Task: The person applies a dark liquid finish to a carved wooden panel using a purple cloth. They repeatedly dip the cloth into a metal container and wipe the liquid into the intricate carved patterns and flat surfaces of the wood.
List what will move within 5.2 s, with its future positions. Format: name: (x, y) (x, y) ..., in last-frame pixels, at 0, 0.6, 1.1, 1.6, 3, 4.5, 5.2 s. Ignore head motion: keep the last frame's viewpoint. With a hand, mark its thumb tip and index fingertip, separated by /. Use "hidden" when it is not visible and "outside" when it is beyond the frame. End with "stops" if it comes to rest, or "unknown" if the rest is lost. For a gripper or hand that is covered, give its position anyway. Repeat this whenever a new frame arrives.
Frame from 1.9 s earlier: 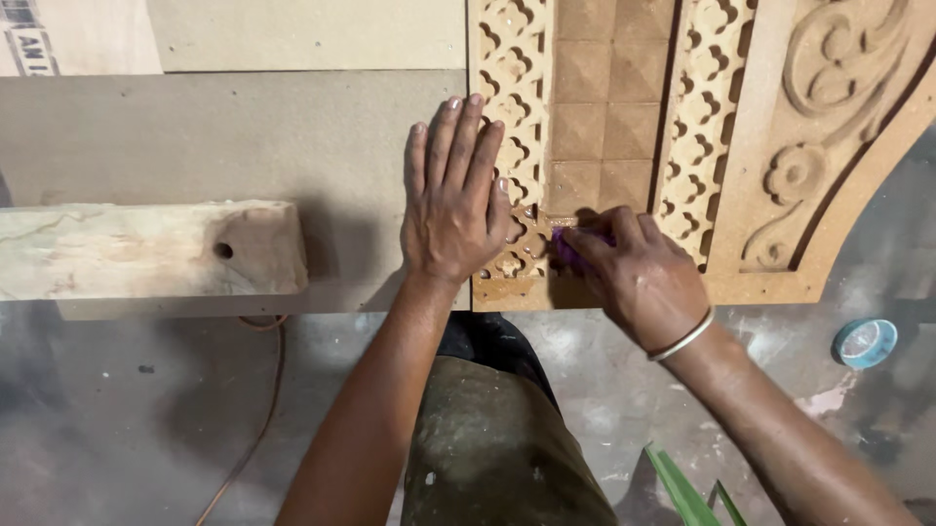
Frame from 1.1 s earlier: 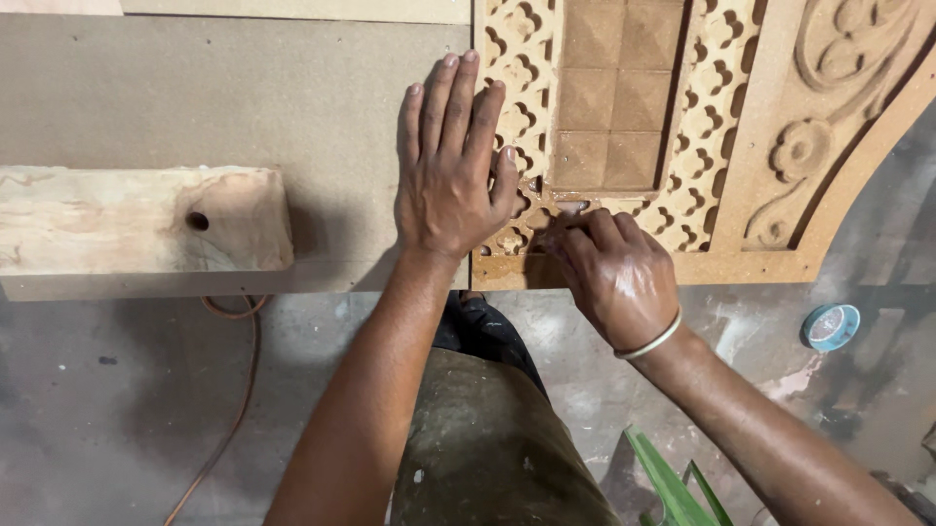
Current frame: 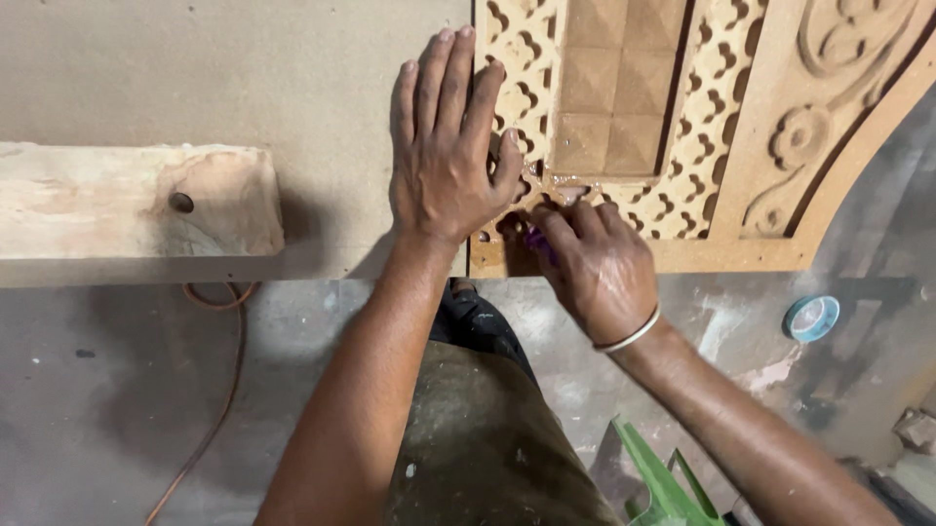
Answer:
purple cloth: (541, 241) (596, 237) (527, 228) (532, 229) outside (603, 241) (617, 256)
left hand: (491, 143)/(477, 78) (503, 133)/(486, 68) (491, 129)/(485, 68) (486, 132)/(480, 67) (474, 187)/(452, 111) (576, 126)/(597, 49) (576, 127)/(598, 51)
right hand: (533, 263)/(544, 235) (577, 233)/(580, 212) (545, 266)/(517, 235) (555, 253)/(520, 224) outside (608, 272)/(602, 226) (630, 279)/(624, 239)

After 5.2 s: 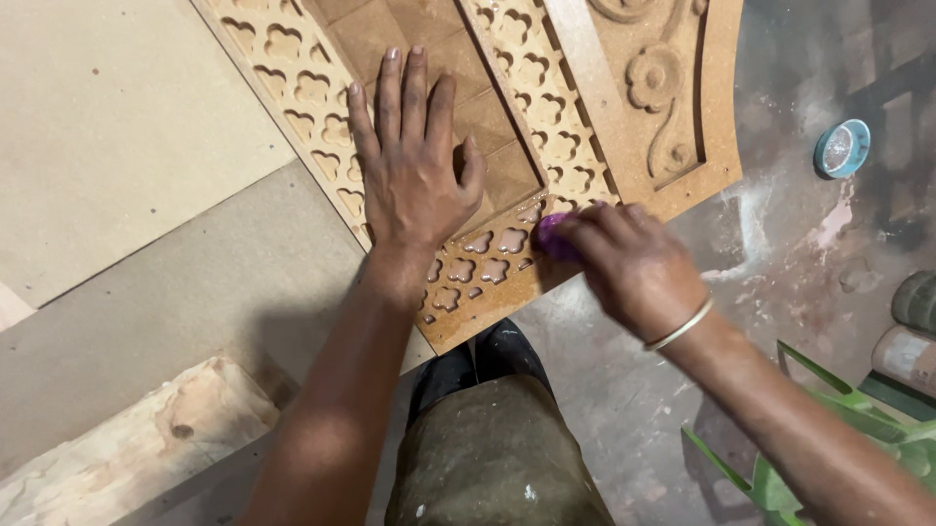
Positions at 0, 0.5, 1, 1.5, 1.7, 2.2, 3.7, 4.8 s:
purple cloth: (557, 235) (563, 230) (551, 238) (556, 228) (592, 209) (544, 223) (585, 218) (609, 214)
left hand: (463, 143)/(439, 72) (460, 135)/(436, 66) (453, 136)/(429, 66) (451, 136)/(426, 62) (451, 134)/(427, 65) (453, 133)/(427, 63) (450, 135)/(425, 64) (447, 133)/(419, 60)
right hand: (581, 248)/(555, 218) (591, 249)/(559, 234) (577, 258)/(541, 241) (583, 251)/(538, 230) (594, 225)/(571, 198) (568, 217)/(565, 197) (601, 240)/(571, 223) (601, 228)/(607, 203)

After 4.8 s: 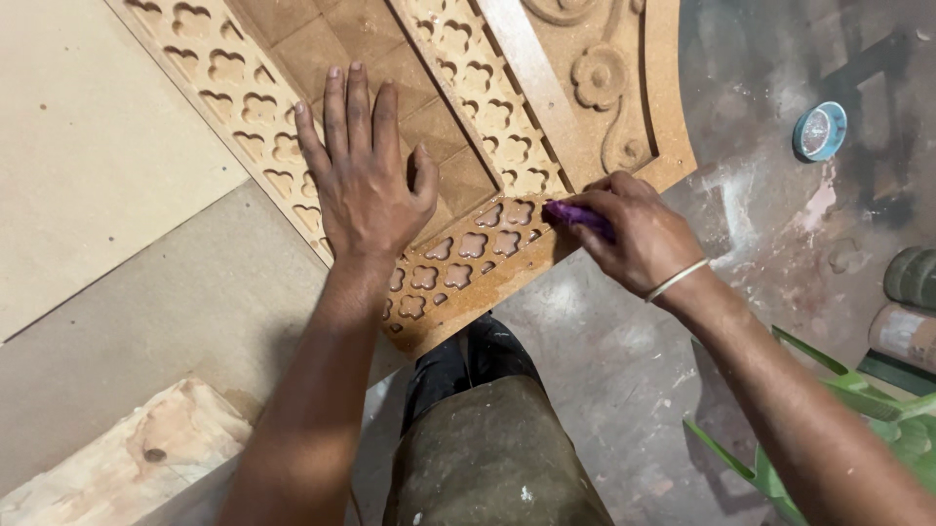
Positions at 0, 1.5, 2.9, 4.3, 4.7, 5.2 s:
purple cloth: (579, 218) (586, 218) (608, 199) hidden (660, 192) outside
left hand: (415, 149)/(380, 81) (421, 151)/(386, 81) (420, 148)/(384, 81) (419, 164)/(383, 92) (429, 171)/(393, 104) (436, 163)/(395, 104)
right hand: (572, 231)/(576, 207) (579, 222)/(589, 210) (590, 196)/(612, 159) unknown

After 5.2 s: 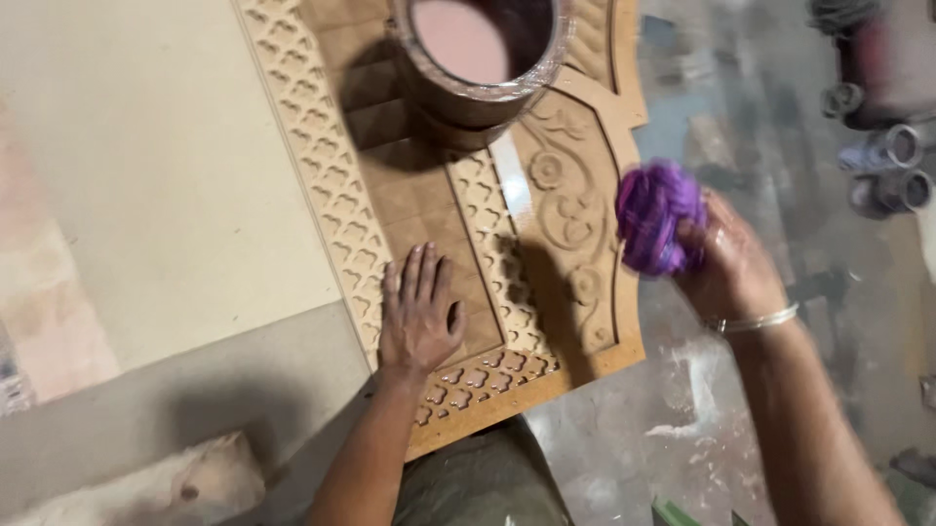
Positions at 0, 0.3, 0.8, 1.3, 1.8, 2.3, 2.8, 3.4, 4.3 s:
purple cloth: (660, 218) (523, 42) (467, 52) (538, 27) (574, 48) (500, 329) (494, 284) (496, 317) (472, 290)
left hand: (462, 301)/(443, 252) (455, 309)/(430, 261) (451, 303)/(419, 257) (440, 287)/(405, 241) (423, 267)/(381, 228) (423, 260)/(362, 237) (419, 255)/(356, 234) (413, 258)/(350, 238) (410, 260)/(348, 242)
right hand: (689, 229)/(670, 195) (536, 54)/(506, 19) (475, 49)/(432, 39) outside (607, 10)/(557, 12) (535, 341)/(499, 329) (537, 300)/(491, 296) (537, 332)/(489, 316) (514, 298)/(470, 295)

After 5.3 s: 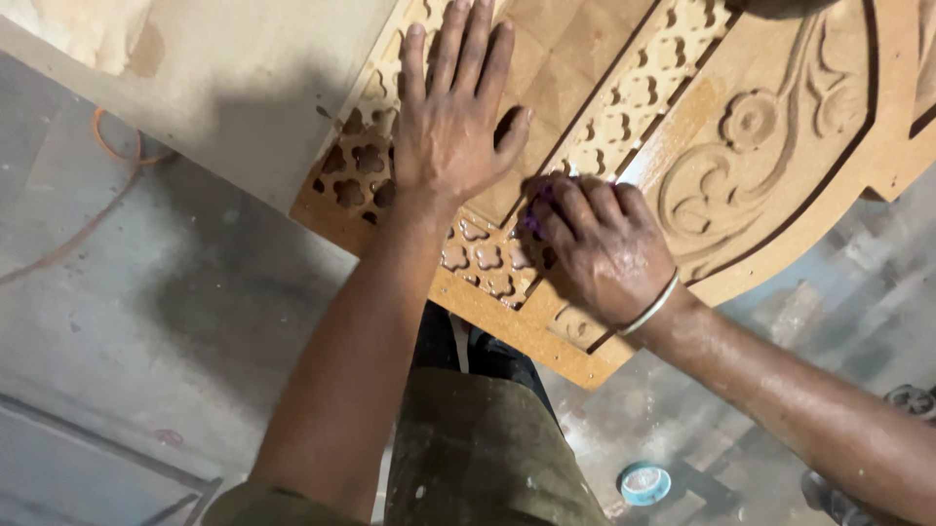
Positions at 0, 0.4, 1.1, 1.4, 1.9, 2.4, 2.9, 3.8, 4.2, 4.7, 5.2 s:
purple cloth: (543, 213) (590, 192) (612, 213) (564, 256) (574, 249) (541, 281) (602, 220) (575, 261) (747, 217) outside outside
open metal can: (782, 6) (782, 6) (782, 6) (782, 6) (782, 6) (782, 6) (782, 6) (782, 6) (782, 6) (782, 6) outside
left hand: (527, 106)/(501, 18) (527, 105)/(503, 15) (529, 105)/(501, 18) (531, 102)/(503, 14) (531, 100)/(506, 12) (530, 100)/(504, 14) (528, 100)/(504, 13) (527, 110)/(506, 22) (521, 124)/(500, 37) (512, 139)/(494, 61) outside
right hand: (534, 245)/(537, 193) (583, 238)/(551, 172) (597, 237)/(580, 198) (573, 282)/(548, 250) (594, 285)/(560, 238) (558, 312)/(523, 278) (617, 263)/(590, 205) (565, 280)/(537, 246) (783, 213)/(731, 172) outside outside

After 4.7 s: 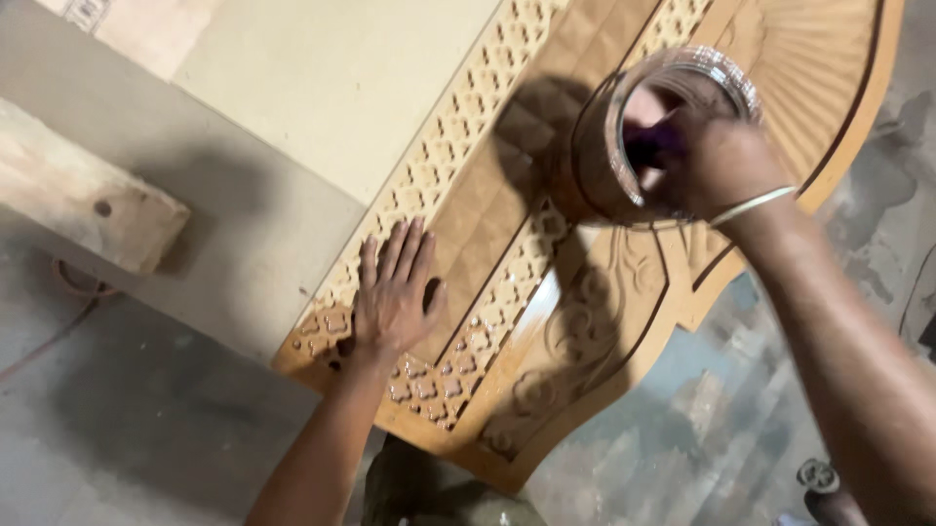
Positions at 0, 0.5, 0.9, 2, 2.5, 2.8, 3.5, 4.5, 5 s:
purple cloth: (657, 145) (653, 155) (648, 142) outside outside (607, 189) (494, 298) (496, 318) (484, 321)
open metal can: (665, 140) (640, 157) (589, 158) outside (628, 3) stops
left hand: (442, 282)/(425, 228) (603, 171)/(549, 129) (574, 165)/(539, 108) outside (468, 183)/(436, 153) (414, 268)/(380, 234) (438, 267)/(405, 228) stops
right hand: (664, 161)/(676, 125) (665, 159)/(646, 128) (665, 133)/(612, 110) outside outside (618, 188)/(577, 176) (508, 311)/(482, 293) (506, 327)/(471, 305) (518, 332)/(474, 328)

